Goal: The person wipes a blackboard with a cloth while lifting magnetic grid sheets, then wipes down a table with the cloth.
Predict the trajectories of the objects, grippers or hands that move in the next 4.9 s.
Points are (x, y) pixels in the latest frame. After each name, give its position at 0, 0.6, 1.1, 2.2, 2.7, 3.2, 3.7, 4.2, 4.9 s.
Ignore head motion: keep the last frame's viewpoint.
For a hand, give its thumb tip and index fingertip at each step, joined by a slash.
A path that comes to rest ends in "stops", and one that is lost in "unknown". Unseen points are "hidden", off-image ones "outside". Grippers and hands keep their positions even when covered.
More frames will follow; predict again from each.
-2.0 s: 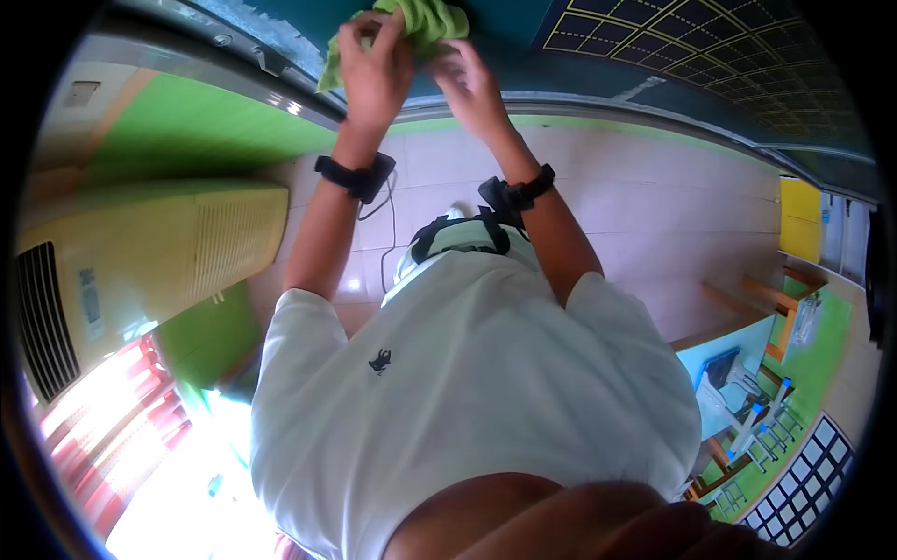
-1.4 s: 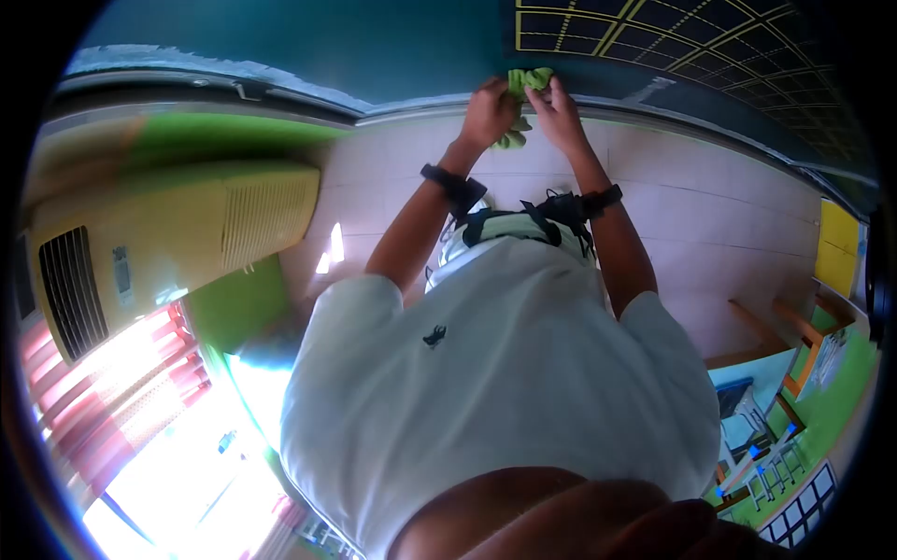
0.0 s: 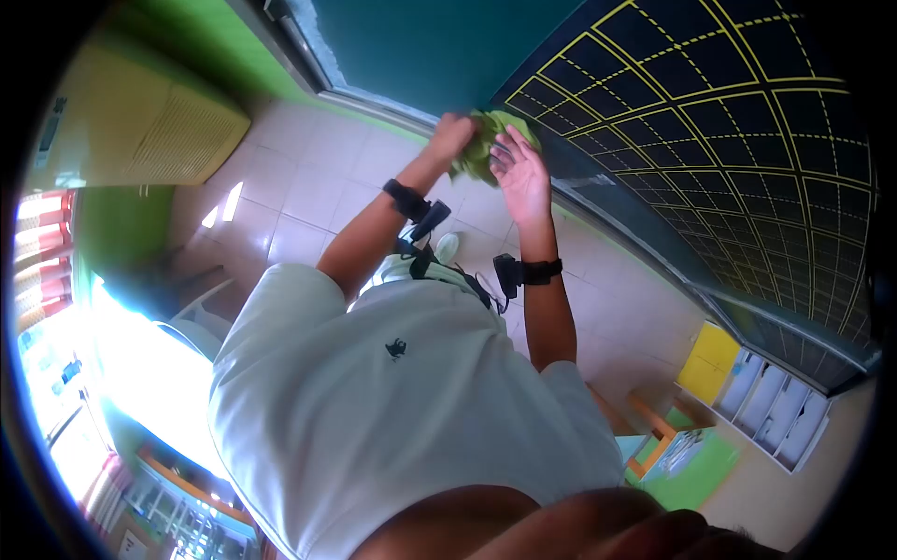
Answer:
green cloth: (491, 140) (447, 128) (426, 127) (435, 288) (440, 130) (438, 156) (439, 161) (426, 128) (571, 116)
black magnetic sheet with yellow square grid: (743, 175) (743, 175) (743, 175) (743, 175) (743, 175) (743, 175) (662, 144) (734, 189) (805, 261)
left hand: (474, 126)/(478, 129) (435, 111)/(423, 95) (422, 131)/(429, 111) (474, 279)/(457, 277) (447, 147)/(453, 127) (475, 124)/(486, 102) (478, 132)/(490, 124) (441, 136)/(447, 99) (537, 123)/(590, 141)
right hand: (525, 144)/(507, 129) (504, 121)/(489, 107) (495, 114)/(486, 106) (508, 118)/(505, 126) (499, 114)/(496, 114) (507, 124)/(500, 117) (516, 123)/(501, 123) (590, 207)/(578, 218) (668, 270)/(662, 268)

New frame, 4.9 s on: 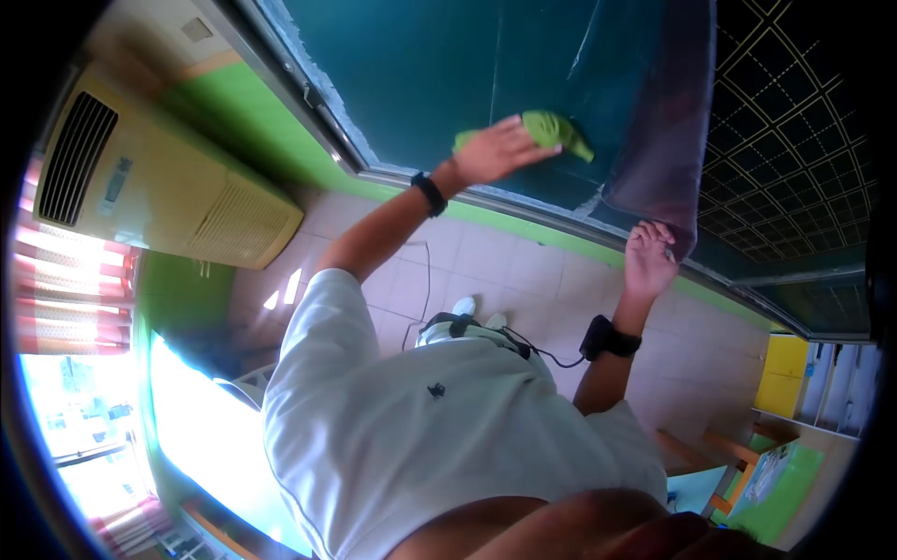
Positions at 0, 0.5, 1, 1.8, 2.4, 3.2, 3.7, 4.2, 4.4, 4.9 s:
green cloth: (541, 133) outside (636, 138) (716, 188) outside (583, 23) (583, 75) outside (553, 59) (570, 49)
black magnetic sheet with yellow square grid: (764, 140) (771, 126) (802, 103) (795, 135) (791, 137) (793, 141) (794, 143) (782, 146) stops
left hand: (520, 148)/(560, 146) (455, 35)/outside (698, 71)/outside (774, 162)/(817, 97) unknown
right hand: (677, 244)/(671, 243) (666, 234)/(659, 236) (644, 230)/(638, 230) (668, 201)/(721, 183) (720, 155)/(755, 136) unknown

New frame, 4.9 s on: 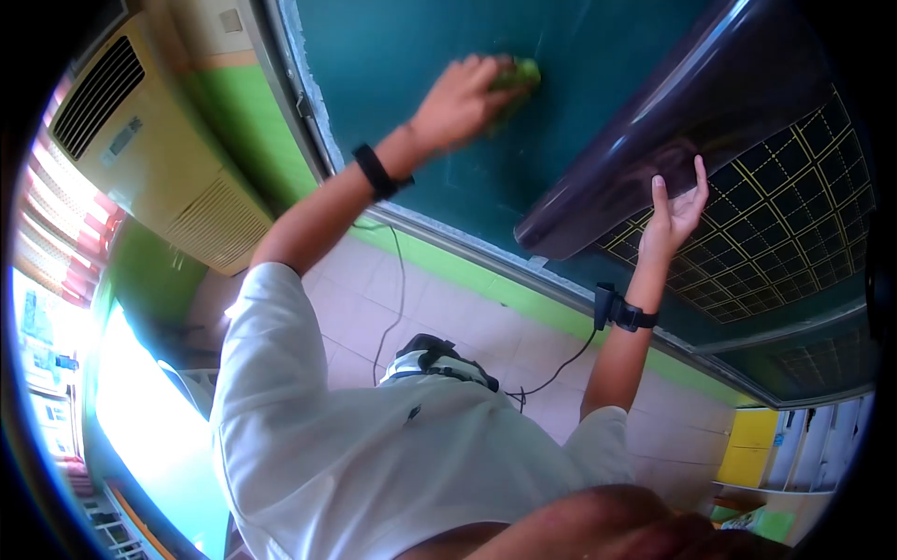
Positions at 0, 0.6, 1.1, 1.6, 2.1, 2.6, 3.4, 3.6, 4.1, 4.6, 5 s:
green cloth: (516, 77) (455, 105) (448, 188) (437, 134) (499, 188) (496, 248) (408, 189) (462, 207) (383, 182) (493, 203) (450, 192)
black magnetic sheet with yellow square grid: (729, 168) (709, 188) (698, 190) (688, 201) (676, 199) (680, 192) (673, 192) (675, 192) (686, 204) stops
left hand: (493, 111)/(527, 86) (447, 108)/(452, 88) (444, 176)/(431, 178) (464, 68)/(453, 72) (498, 182)/(496, 175) (504, 241)/(499, 235) (419, 186)/(418, 182) (463, 210)/(461, 200) (392, 181)/(379, 173) (472, 214)/(496, 181) (443, 192)/(430, 155)

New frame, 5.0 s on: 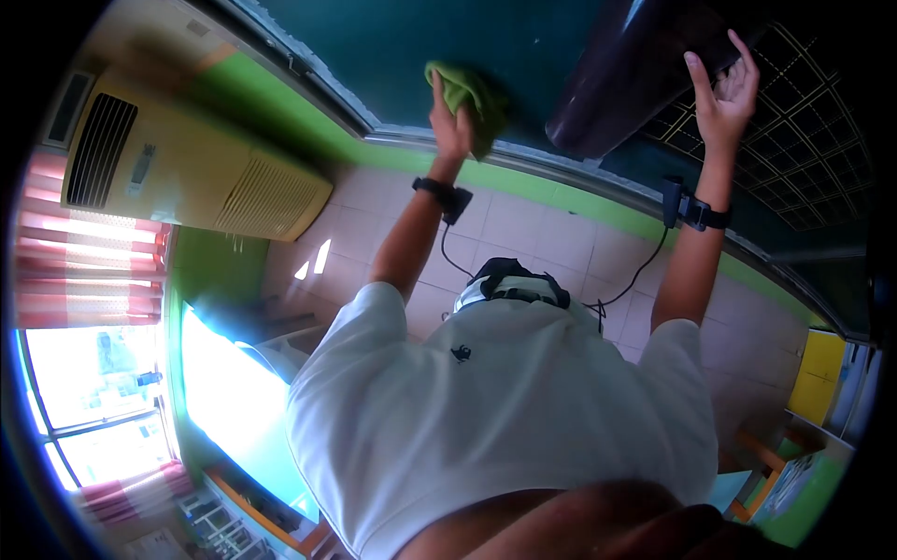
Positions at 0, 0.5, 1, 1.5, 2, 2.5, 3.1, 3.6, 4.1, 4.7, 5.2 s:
green cloth: (472, 102) (501, 16) outside outside hidden outside hidden hidden hidden (383, 145) (486, 150)
black magnetic sheet with yellow square grid: (736, 81) (754, 82) (770, 63) (788, 83) (792, 88) (799, 88) (794, 92) (795, 93) (797, 96) (780, 85) (793, 91)
left hand: (465, 104)/(440, 70) (521, 44)/(500, 6) unknown
right hand: (690, 54)/(727, 33) (698, 59)/(738, 38) (698, 64)/(739, 42) (700, 56)/(775, 58) (698, 58)/(769, 49) (698, 55)/(770, 48) (696, 51)/(765, 48) (695, 53)/(764, 49) (694, 58)/(759, 47) (628, 10)/outside outside

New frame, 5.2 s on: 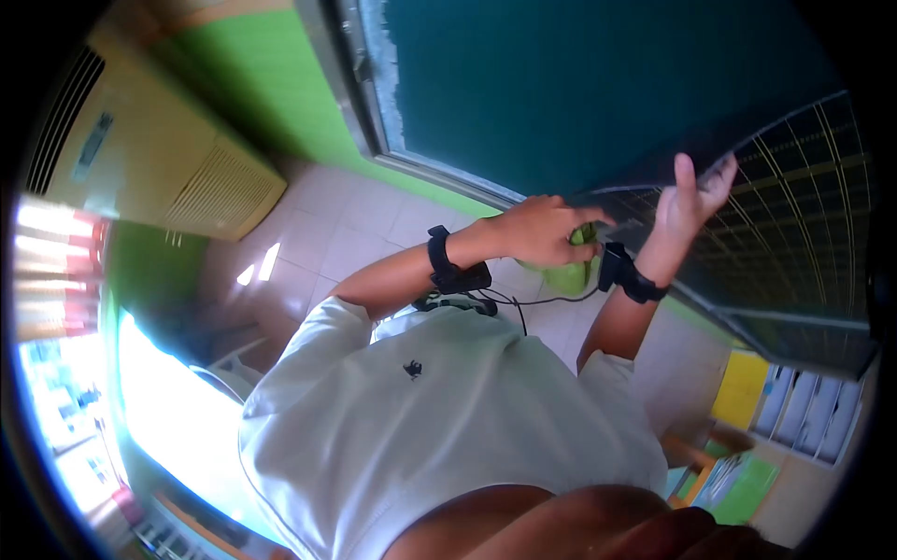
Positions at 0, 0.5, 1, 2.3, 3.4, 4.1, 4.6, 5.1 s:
green cloth: (566, 259) (559, 219) (558, 202) (656, 126) (837, 261) (821, 310) (750, 284) (688, 274)
black magnetic sheet with yellow square grid: (757, 224) (764, 227) (772, 215) (576, 95) stops
left hand: (593, 250)/(609, 225) (586, 208)/(600, 153) (574, 184)/(581, 121) (638, 168)/(657, 88) (725, 211)/(751, 210) (723, 203)/(744, 199) (733, 216)/(752, 214) (802, 244)/(817, 240)
right hand: (684, 154)/(721, 135) (652, 105)/(708, 118) (643, 85)/(688, 93) (649, 156)/(662, 104) (832, 258)/(855, 263) (814, 301)/(830, 312) (743, 276)/(764, 279) (697, 271)/(706, 277)

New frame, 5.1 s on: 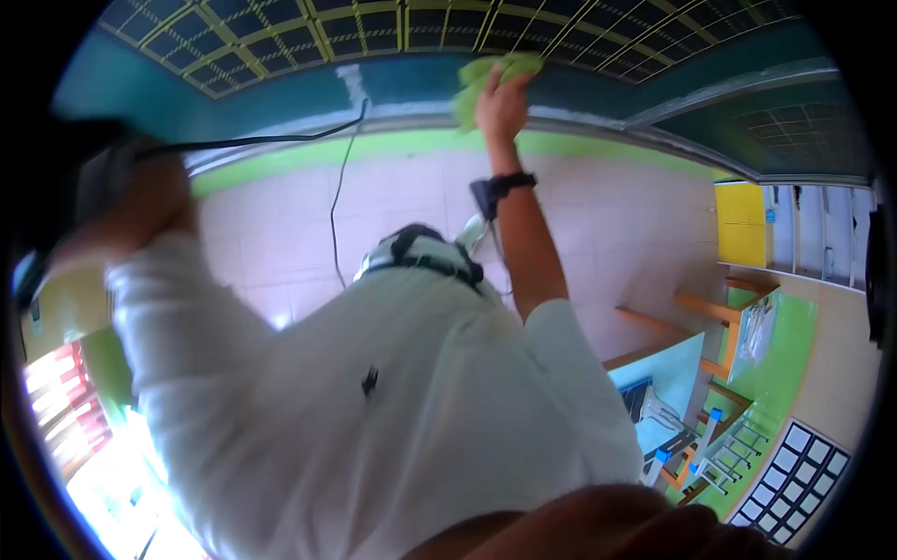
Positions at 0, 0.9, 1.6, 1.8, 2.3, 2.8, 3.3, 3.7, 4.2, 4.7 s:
green cloth: (491, 81) (500, 96) (504, 119) (513, 130) (596, 148) (643, 167) (734, 102) (717, 96) (720, 89) (716, 117)
right hand: (494, 69)/(532, 73) (510, 84)/(523, 94) (497, 121)/(502, 130) (513, 133)/(514, 149) (598, 169)/(604, 167) (646, 171)/(652, 162) (710, 140)/(712, 138) (716, 113)/(722, 113) (715, 113)/(723, 113) (723, 133)/(730, 133)

